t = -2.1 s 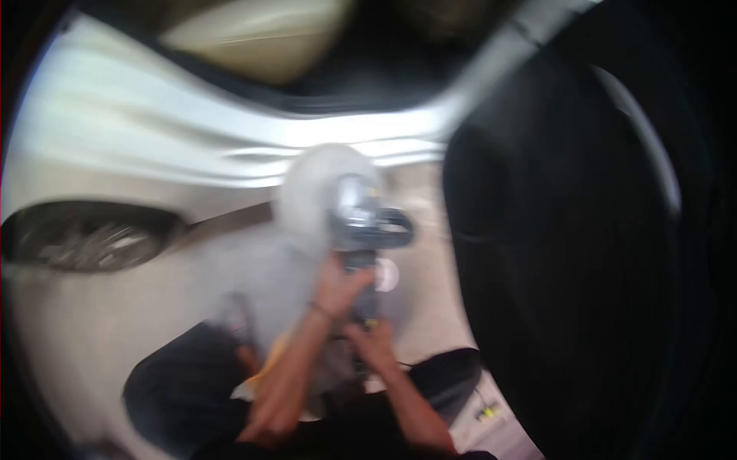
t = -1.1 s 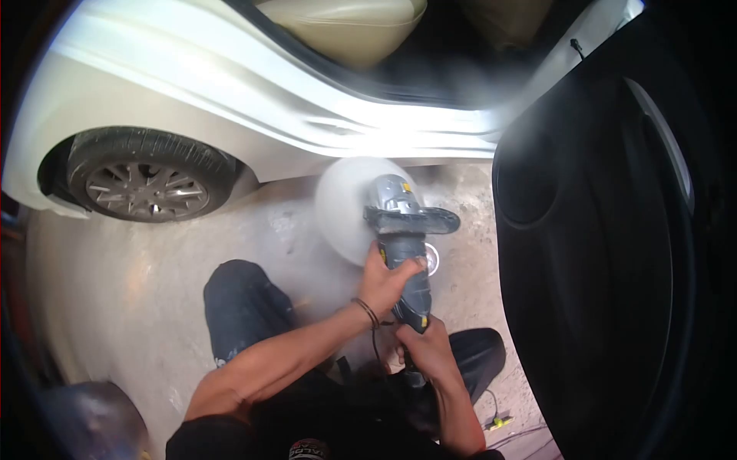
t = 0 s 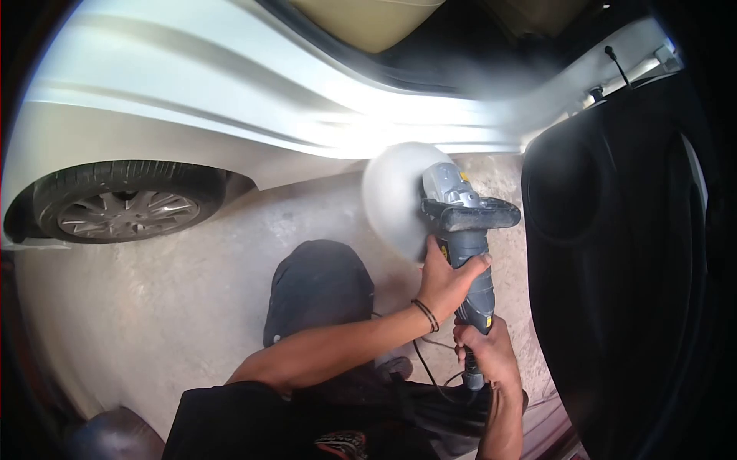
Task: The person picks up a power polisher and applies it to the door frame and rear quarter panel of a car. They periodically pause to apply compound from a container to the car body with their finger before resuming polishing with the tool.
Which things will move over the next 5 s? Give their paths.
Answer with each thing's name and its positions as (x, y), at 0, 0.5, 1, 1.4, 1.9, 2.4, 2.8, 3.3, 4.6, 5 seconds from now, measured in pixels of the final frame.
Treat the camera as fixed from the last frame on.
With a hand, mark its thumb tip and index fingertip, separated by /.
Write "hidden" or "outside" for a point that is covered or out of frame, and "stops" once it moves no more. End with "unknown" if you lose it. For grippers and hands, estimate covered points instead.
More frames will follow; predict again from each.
gray power polisher with white wool pad: (462, 232) (450, 240) (390, 253) (342, 273) (415, 254) (406, 274) (404, 234) (332, 218) (435, 241) (475, 229)
left hand: (486, 254)/(458, 240) (463, 264)/(436, 237) (405, 289)/(383, 256) (370, 298)/(338, 265) (432, 285)/(404, 257) (433, 309)/(390, 282) (450, 271)/(397, 243) (457, 295)/(378, 251) (464, 272)/(450, 258) (487, 254)/(486, 247)
right hand: (458, 330)/(457, 327) (422, 321)/(418, 318) (355, 327)/(354, 324) (322, 341)/(321, 341) (394, 336)/(393, 331) (407, 366)/(400, 350) (430, 342)/(415, 337) (405, 393)/(390, 377) (438, 340)/(433, 334) (478, 320)/(477, 321)

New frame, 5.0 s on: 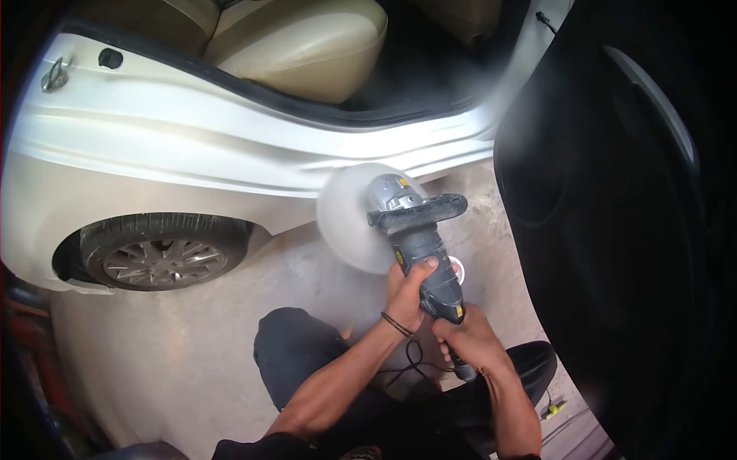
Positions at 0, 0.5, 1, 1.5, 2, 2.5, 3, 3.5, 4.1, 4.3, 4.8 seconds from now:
gray power polisher with white wool pad: (416, 238) (450, 215) (389, 248) (445, 227) (401, 236) (352, 256) (382, 269) (337, 274) (326, 265) (273, 303) (114, 377)
left hand: (432, 260)/(439, 254) (462, 233)/(471, 229) (418, 267)/(411, 259) (459, 247)/(467, 243) (429, 254)/(421, 248) (398, 273)/(362, 267) (418, 290)/(391, 281) (392, 296)/(349, 279) (368, 298)/(344, 266) (326, 351)/(313, 291) (117, 404)/(102, 327)
right hand: (434, 327)/(436, 329) (456, 301)/(457, 306) (419, 341)/(412, 337) (458, 317)/(459, 319) (425, 328)/(421, 328) (397, 364)/(389, 353) (412, 367)/(405, 362) (395, 385)/(388, 376) (372, 380)/(370, 357) (417, 327)/(409, 293) (449, 282)/(447, 278)

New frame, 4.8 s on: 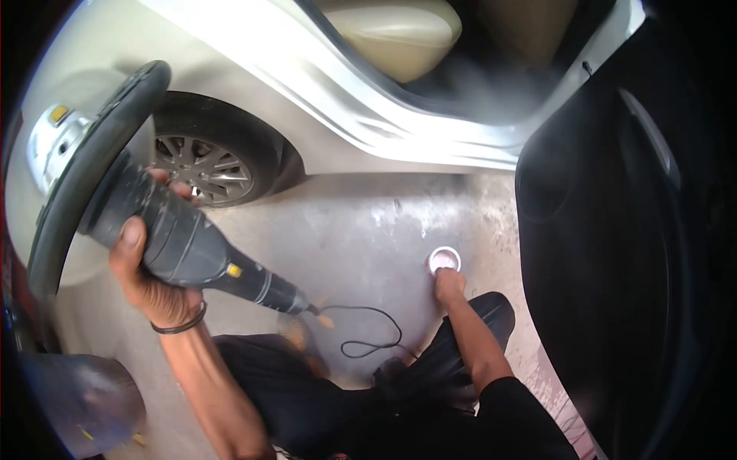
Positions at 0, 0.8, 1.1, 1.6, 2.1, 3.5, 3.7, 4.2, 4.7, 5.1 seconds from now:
gray power polisher with white wool pad: (136, 216) (113, 237) (120, 231) (120, 223) (107, 238) (92, 244) (98, 244) (102, 245) stops
left hand: (129, 235)/(144, 174) (99, 256)/(123, 202) (106, 247)/(132, 195) (111, 237)/(132, 193) (101, 256)/(119, 201) (89, 252)/(111, 215) (92, 252)/(115, 213) (96, 252)/(120, 214) (93, 254)/(120, 214) (89, 252)/(109, 205)
right hand: (438, 279)/(437, 275) (409, 278)/(406, 270) (409, 276)/(408, 271) (420, 244)/(425, 230) (407, 164)/(410, 144) unknown

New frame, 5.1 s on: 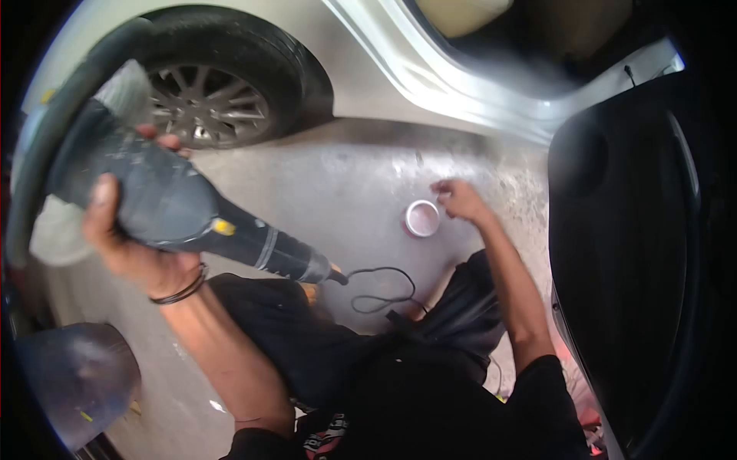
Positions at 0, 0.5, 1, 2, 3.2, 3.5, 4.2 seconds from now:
gray power polisher with white wool pad: (121, 178) (98, 182) (93, 180) (104, 185) (93, 181) (91, 181) (109, 156)
left hand: (100, 186)/(129, 128) (85, 212)/(115, 135) (86, 202)/(114, 140) (90, 203)/(126, 149) (79, 192)/(122, 138) (81, 193)/(122, 139) (91, 184)/(131, 119)
right hand: (438, 195)/(432, 185) (424, 236)/(423, 235) (424, 181)/(423, 169) outside unknown

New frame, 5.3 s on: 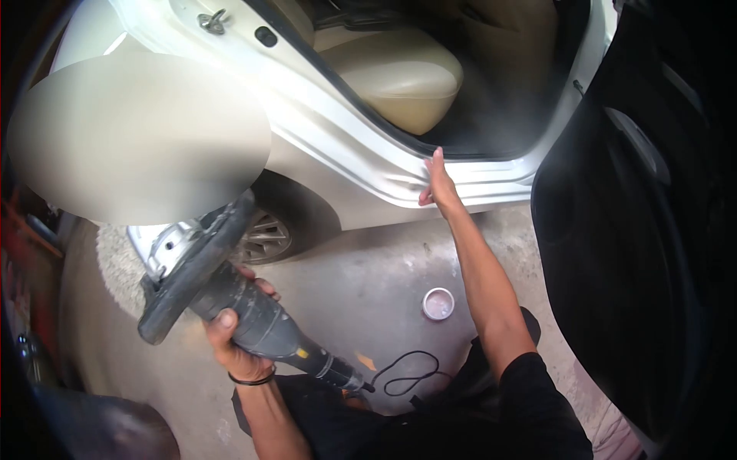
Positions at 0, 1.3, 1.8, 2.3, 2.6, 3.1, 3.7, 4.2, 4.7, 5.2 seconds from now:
gray power polisher with white wool pad: (228, 299) (414, 274) (408, 273) (406, 256) (423, 246) (363, 232) (421, 228) (466, 240) (433, 231) (430, 303)
left hand: (225, 314)/(231, 264) (438, 289)/(412, 277) (426, 296)/(396, 285) (429, 250)/(413, 253) (446, 248)/(429, 248) (411, 222)/(377, 217) (455, 221)/(434, 224) (480, 239)/(472, 243) (459, 224)/(453, 231) (477, 290)/(444, 298)
right hand: (429, 152)/(432, 153) (460, 322)/(409, 345) (375, 329)/(368, 345) (375, 313)/(379, 327) (404, 293)/(405, 308) (350, 327)/(354, 331) (418, 289)/(424, 299) (454, 289)/(461, 300) (439, 288)/(445, 297) (440, 393)/(437, 384)

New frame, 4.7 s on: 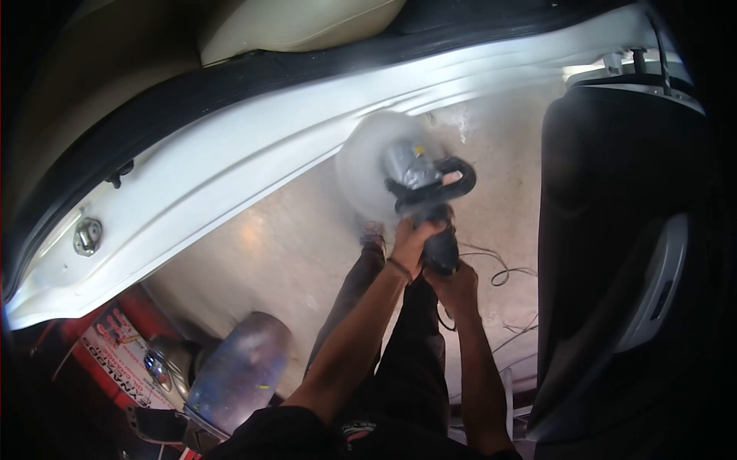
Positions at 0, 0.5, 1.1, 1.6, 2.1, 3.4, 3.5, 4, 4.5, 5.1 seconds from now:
gray power polisher with white wool pad: (424, 205) (413, 311) (382, 261) (394, 214) (327, 279) (319, 300) (343, 275) (418, 196) (351, 265) (227, 373)
left hand: (444, 227)/(443, 213) (435, 333)/(421, 312) (417, 284)/(394, 263) (417, 238)/(397, 220) (356, 308)/(336, 282) (348, 330)/(330, 300) (373, 299)/(357, 276) (442, 212)/(432, 203) (376, 298)/(368, 273) (263, 419)/(264, 384)
right hand: (429, 272)/(438, 269) (409, 377)/(415, 361) (395, 336)/(401, 335) (386, 298)/(388, 299) (340, 352)/(347, 345) (350, 386)/(355, 379) (364, 368)/(369, 361) (423, 282)/(427, 282) (355, 346)/(362, 344) (271, 439)/(275, 434)

